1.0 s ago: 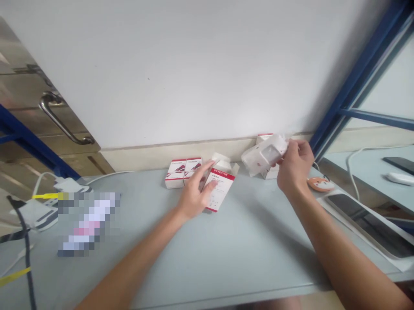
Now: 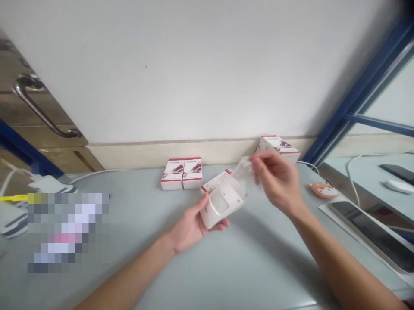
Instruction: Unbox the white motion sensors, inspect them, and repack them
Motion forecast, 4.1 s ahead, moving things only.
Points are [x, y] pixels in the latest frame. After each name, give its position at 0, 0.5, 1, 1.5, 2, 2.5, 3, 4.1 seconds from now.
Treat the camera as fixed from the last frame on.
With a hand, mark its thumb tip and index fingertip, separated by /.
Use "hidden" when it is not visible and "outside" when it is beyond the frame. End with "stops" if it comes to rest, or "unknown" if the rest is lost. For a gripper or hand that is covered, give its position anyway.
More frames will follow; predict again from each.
white motion sensor: [222, 203] [205, 200] [208, 208] [216, 215] [216, 218] [215, 218] [215, 218] [194, 193]
clear plastic bag: [238, 179] [223, 166] stops
left hand: [209, 193]/[221, 196] [198, 191]/[214, 185] [200, 200]/[212, 184] [207, 203]/[224, 197] [209, 207]/[229, 207] [206, 209]/[225, 202] [206, 209]/[226, 203] [188, 190]/[204, 182]
right hand: [255, 157]/[252, 161] [235, 150]/[235, 146] [219, 178]/[221, 196] [264, 145]/[260, 157] [304, 128]/[296, 142] [294, 133]/[295, 132] [287, 137]/[291, 135] [233, 170]/[233, 161]

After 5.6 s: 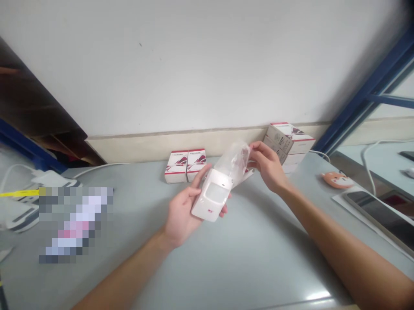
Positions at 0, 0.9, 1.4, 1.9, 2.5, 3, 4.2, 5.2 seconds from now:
white motion sensor: [212, 195] [211, 195] [208, 192] [206, 187] [206, 182] [211, 177] [227, 189] [215, 184]
clear plastic bag: [232, 164] [232, 162] [223, 161] [215, 155] [212, 150] [211, 160] [229, 184] [215, 182]
left hand: [202, 188]/[212, 168] [201, 188]/[213, 169] [200, 186]/[214, 174] [202, 183]/[204, 171] [200, 175]/[207, 166] [210, 179]/[211, 171] [226, 207]/[223, 185] [223, 194]/[222, 185]
right hand: [249, 152]/[249, 152] [249, 149]/[249, 151] [245, 156]/[246, 146] [218, 180]/[215, 181] [213, 178]/[216, 168] [219, 183]/[221, 170] [236, 205]/[239, 196] [231, 203]/[229, 200]

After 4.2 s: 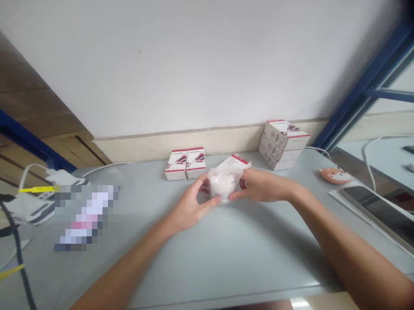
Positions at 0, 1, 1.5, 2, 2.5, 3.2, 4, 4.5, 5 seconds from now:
white motion sensor: [223, 184] [211, 180] [197, 172] [192, 172] [196, 172] [197, 172] [203, 165] [209, 173] [206, 183]
clear plastic bag: [224, 179] [211, 177] [200, 171] [194, 172] [199, 173] [200, 173] [203, 165] [208, 173] [206, 183]
left hand: [221, 201]/[220, 181] [218, 188]/[218, 180] [193, 168]/[199, 165] [188, 166]/[194, 164] [198, 171]/[202, 164] [196, 168]/[202, 163] [199, 177]/[186, 151] [208, 188]/[196, 164] [194, 174]/[211, 180]
right hand: [231, 199]/[235, 191] [225, 197]/[225, 194] [224, 165]/[225, 166] [209, 194]/[212, 194] [211, 173]/[212, 177] [215, 168]/[213, 174] [219, 163]/[225, 168] [225, 161]/[230, 167] [223, 168]/[230, 179]

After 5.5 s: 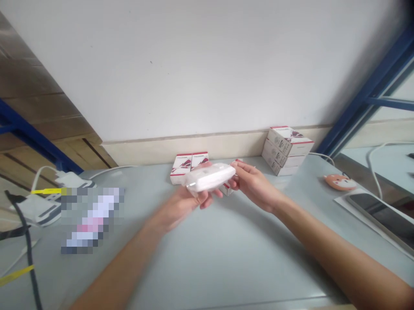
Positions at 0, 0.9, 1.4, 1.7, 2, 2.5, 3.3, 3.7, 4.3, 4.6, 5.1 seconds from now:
red and white cardboard box: [232, 181] [232, 181] [248, 172] [240, 174] [229, 174] [222, 168] [223, 172] [228, 184] [229, 184] [228, 183] [213, 166]
white motion sensor: [211, 177] [201, 202] [258, 140] [253, 155] [242, 153] [234, 150] hidden hidden hidden hidden hidden
clear plastic bag: [211, 177] [201, 200] [260, 136] [255, 152] [243, 148] [236, 145] hidden hidden hidden hidden hidden
left hand: [204, 189]/[213, 181] [198, 170]/[206, 183] [240, 167]/[234, 157] [230, 188]/[233, 171] [223, 189]/[227, 173] [222, 184]/[221, 169] [222, 187]/[220, 165] [227, 188]/[221, 168] [228, 190]/[216, 166] [228, 190]/[223, 171] [214, 173]/[199, 154]
right hand: [229, 164]/[235, 177] [207, 220]/[203, 184] [248, 155]/[254, 136] [247, 162]/[251, 152] [240, 161]/[243, 152] [238, 158]/[241, 144] [234, 169]/[232, 150] [236, 171]/[244, 142] [234, 168]/[231, 166] [232, 175]/[231, 174] [223, 182]/[222, 164]

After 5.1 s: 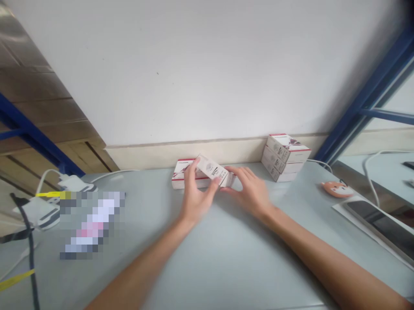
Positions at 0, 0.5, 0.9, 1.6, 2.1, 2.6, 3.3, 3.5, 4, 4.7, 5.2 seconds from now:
red and white cardboard box: [215, 172] [191, 162] [181, 162] stops
red and white cardboard box: [288, 147] [288, 147] [285, 146] [256, 151] [220, 181] [227, 186] [227, 190] [222, 188] [224, 188] [229, 181] [235, 187]
white motion sensor: hidden hidden hidden hidden hidden hidden hidden [223, 184] [241, 174] [260, 162] [275, 169]
clear plastic bag: hidden hidden hidden hidden hidden hidden hidden [223, 185] [241, 173] [263, 160] [275, 173]
left hand: [215, 179]/[200, 160] [190, 167]/[189, 163] [179, 167]/[180, 163] [201, 175]/[201, 169] [222, 186]/[208, 166] [226, 196]/[218, 170] [230, 199]/[231, 189] [226, 193]/[225, 180] [223, 194]/[228, 191] [229, 195]/[222, 174] [227, 199]/[231, 192]
right hand: [224, 187]/[223, 170] [239, 180]/[225, 171] [283, 148]/[291, 135] [258, 158]/[263, 152] [232, 175]/[226, 170] [234, 184]/[230, 177] [240, 183]/[234, 182] [238, 182]/[236, 179] [230, 180]/[229, 178] [274, 151]/[274, 152] [289, 149]/[288, 158]

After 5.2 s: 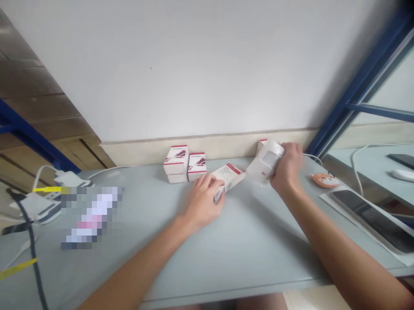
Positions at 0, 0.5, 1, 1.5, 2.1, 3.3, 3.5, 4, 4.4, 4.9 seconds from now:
white motion sensor: [266, 162] [240, 180] [236, 186] [231, 183] [208, 177] [220, 180] [220, 184] [219, 184] [222, 194] [223, 196]
clear plastic bag: [264, 164] [240, 179] [237, 185] [240, 167] [233, 158] [222, 159] stops
left hand: [221, 191]/[225, 184] [235, 187]/[236, 182] [225, 181]/[236, 181] [221, 178]/[234, 185] [202, 176]/[209, 172] [211, 177]/[223, 169] [212, 181]/[221, 170] [213, 180]/[225, 175] [215, 187]/[231, 187] [215, 189]/[230, 183]

